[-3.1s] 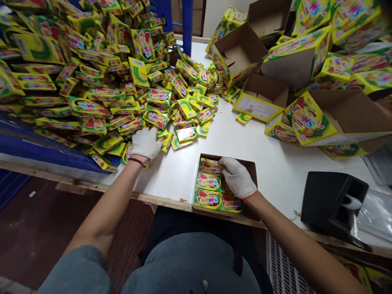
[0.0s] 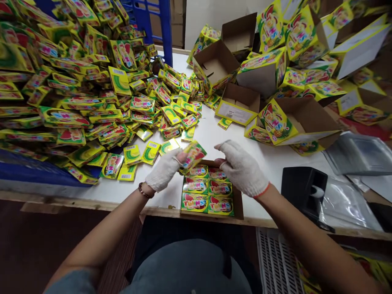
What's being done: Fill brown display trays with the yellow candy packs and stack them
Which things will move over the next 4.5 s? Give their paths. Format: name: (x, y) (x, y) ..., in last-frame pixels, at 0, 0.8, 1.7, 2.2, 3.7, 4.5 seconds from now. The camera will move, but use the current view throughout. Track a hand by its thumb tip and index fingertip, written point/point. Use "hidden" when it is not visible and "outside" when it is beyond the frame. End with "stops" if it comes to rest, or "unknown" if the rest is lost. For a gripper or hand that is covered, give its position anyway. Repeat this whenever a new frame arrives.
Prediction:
yellow candy pack: (193, 155) (227, 160) (217, 173) (217, 174) (221, 176) hidden
yellow candy pack: (169, 148) (169, 148) (169, 148) (175, 147) (197, 186) (197, 186)
yellow candy pack: (132, 154) (132, 154) (132, 154) (132, 154) (135, 154) (200, 170)
left hand: (191, 154)/(191, 159) (217, 163)/(215, 162) (221, 210)/(217, 202) (173, 154)/(170, 147) (142, 160)/(137, 158) (140, 173)/(131, 170)

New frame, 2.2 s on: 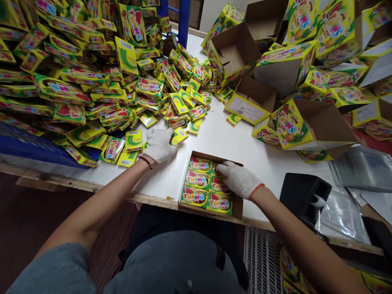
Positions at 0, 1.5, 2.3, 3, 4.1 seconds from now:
yellow candy pack: (178, 136) (197, 179) (197, 179) hidden hidden
yellow candy pack: (134, 140) (135, 139) (204, 164) hidden (204, 163)
yellow candy pack: (127, 158) hidden (131, 152) (229, 174) (221, 183)
yellow candy pack: (178, 122) (178, 122) (178, 122) (178, 122) (189, 126)
left hand: (176, 143)/(173, 136) (143, 146)/(137, 143) (139, 159)/(129, 155) (216, 181)/(225, 158) (184, 129)/(183, 127)
right hand: (226, 175)/(215, 169) (203, 178)/(201, 175) (212, 165)/(209, 163) (237, 162)/(227, 149) (223, 188)/(219, 185)

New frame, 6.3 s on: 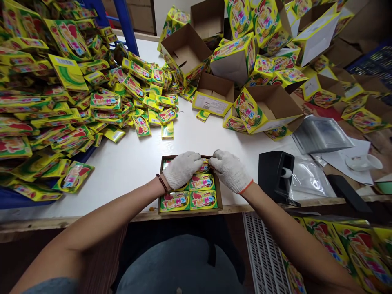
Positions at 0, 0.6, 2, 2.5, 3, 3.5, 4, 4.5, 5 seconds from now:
yellow candy pack: (204, 165) (197, 167) hidden (195, 173) hidden hidden hidden hidden hidden
yellow candy pack: (141, 124) (141, 124) (168, 184) (169, 191) hidden hidden hidden hidden hidden
yellow candy pack: hidden hidden hidden (98, 143) (180, 179) (169, 186) (172, 187) stops
yellow candy pack: hidden hidden hidden hidden hidden (108, 159) (136, 176) (173, 162) (168, 172)
yellow candy pack: hidden hidden hidden hidden hidden (115, 172) (146, 205) (149, 205) (143, 195)
left hand: (196, 165)/(198, 166) (179, 185)/(178, 184) (152, 178)/(157, 170) (95, 154)/(99, 148) (105, 149)/(99, 146) (109, 163)/(109, 158) (135, 183)/(129, 175) (153, 188)/(149, 182) (126, 202)/(129, 196)
right hand: (214, 164)/(212, 166) (198, 174)/(191, 165) (184, 187)/(177, 184) (180, 196)/(180, 198) (174, 186)/(169, 167) (175, 190)/(168, 177) (179, 173)/(176, 165) (181, 163)/(173, 154) (181, 172)/(174, 172)

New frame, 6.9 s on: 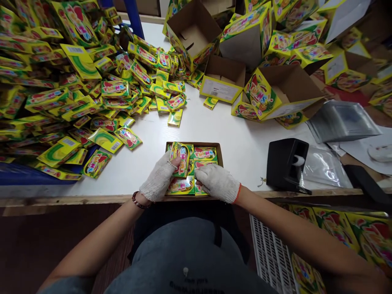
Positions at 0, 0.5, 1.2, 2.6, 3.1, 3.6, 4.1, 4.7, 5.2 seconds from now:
yellow candy pack: (180, 158) (197, 166) (205, 167) hidden hidden hidden hidden hidden hidden
yellow candy pack: (129, 137) (129, 137) (151, 137) (201, 159) hidden hidden hidden hidden hidden
yellow candy pack: (175, 118) (175, 118) (175, 118) (175, 118) (178, 116) (173, 160) (171, 172) hidden hidden
yellow candy pack: (106, 140) (106, 140) (106, 140) (106, 140) (106, 140) (106, 140) (120, 142) (174, 169) (171, 169)
yellow candy pack: hidden hidden hidden hidden hidden hidden hidden (107, 133) (142, 134)
left hand: (185, 157)/(188, 155) (200, 171)/(199, 166) (159, 148)/(146, 119) (199, 169)/(201, 160) (180, 124)/(174, 116) (165, 151)/(171, 160) (129, 148)/(132, 148) (110, 139)/(110, 131) (162, 148)/(150, 133)
right hand: (200, 181)/(198, 179) (204, 162)/(195, 153) (200, 158)/(198, 154) (205, 160)/(204, 143) (188, 185)/(183, 164) (188, 169)/(176, 159) (177, 184)/(172, 170) (184, 162)/(179, 163) (176, 165)/(174, 146)

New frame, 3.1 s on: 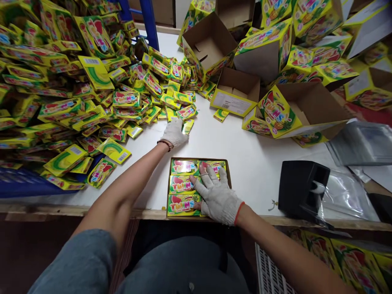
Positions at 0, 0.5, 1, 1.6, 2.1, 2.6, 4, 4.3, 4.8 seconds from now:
yellow candy pack: (187, 127) (179, 185) (175, 194) hidden hidden hidden hidden hidden hidden
yellow candy pack: (115, 150) (115, 150) (124, 155) (179, 189) (175, 191) hidden hidden hidden hidden
yellow candy pack: hidden hidden hidden (114, 142) (150, 153) (176, 197) (176, 197) (193, 199) (186, 193)
yellow candy pack: hidden hidden hidden hidden (105, 150) (124, 154) (203, 177) (220, 197) (205, 194)
left hand: (188, 135)/(183, 126) (173, 173)/(178, 180) (135, 161)/(138, 160) (116, 147)/(117, 139) (169, 166)/(157, 147) (130, 160)/(130, 153) (198, 178)/(197, 172) (199, 194)/(209, 183) (193, 205)/(198, 193)
right hand: (194, 203)/(190, 179) (196, 192)/(184, 180) (182, 205)/(178, 190) (192, 182)/(186, 181) (183, 184)/(182, 164) (199, 162)/(194, 152) (205, 172)/(201, 151) (225, 186)/(215, 187) (205, 197)/(204, 197)

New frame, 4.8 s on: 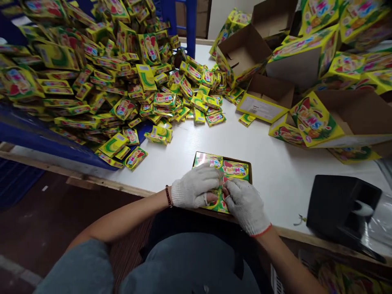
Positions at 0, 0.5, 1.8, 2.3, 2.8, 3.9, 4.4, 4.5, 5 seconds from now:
yellow candy pack: (228, 186) (235, 182) (236, 180) (236, 180) (236, 180) hidden hidden hidden hidden
yellow candy pack: (161, 132) (177, 141) (242, 154) (255, 143) (232, 162) (236, 157) stops
yellow candy pack: (154, 138) (165, 130) hidden (221, 158) (216, 158) hidden hidden hidden (210, 159)
clear plastic sheet: (380, 229) (380, 229) (380, 229) (380, 229) (380, 229) outside outside outside (237, 185)
left hand: (216, 192)/(221, 183) (178, 147)/(182, 139) (222, 160)/(243, 143) (233, 152)/(236, 143) (220, 165)/(221, 153) unknown
right hand: (226, 191)/(224, 191) (235, 179)/(235, 164) (243, 151)/(242, 137) (260, 141)/(251, 141) (230, 163)/(226, 153) outside outside (379, 185)/(363, 167) (248, 166)/(246, 154)

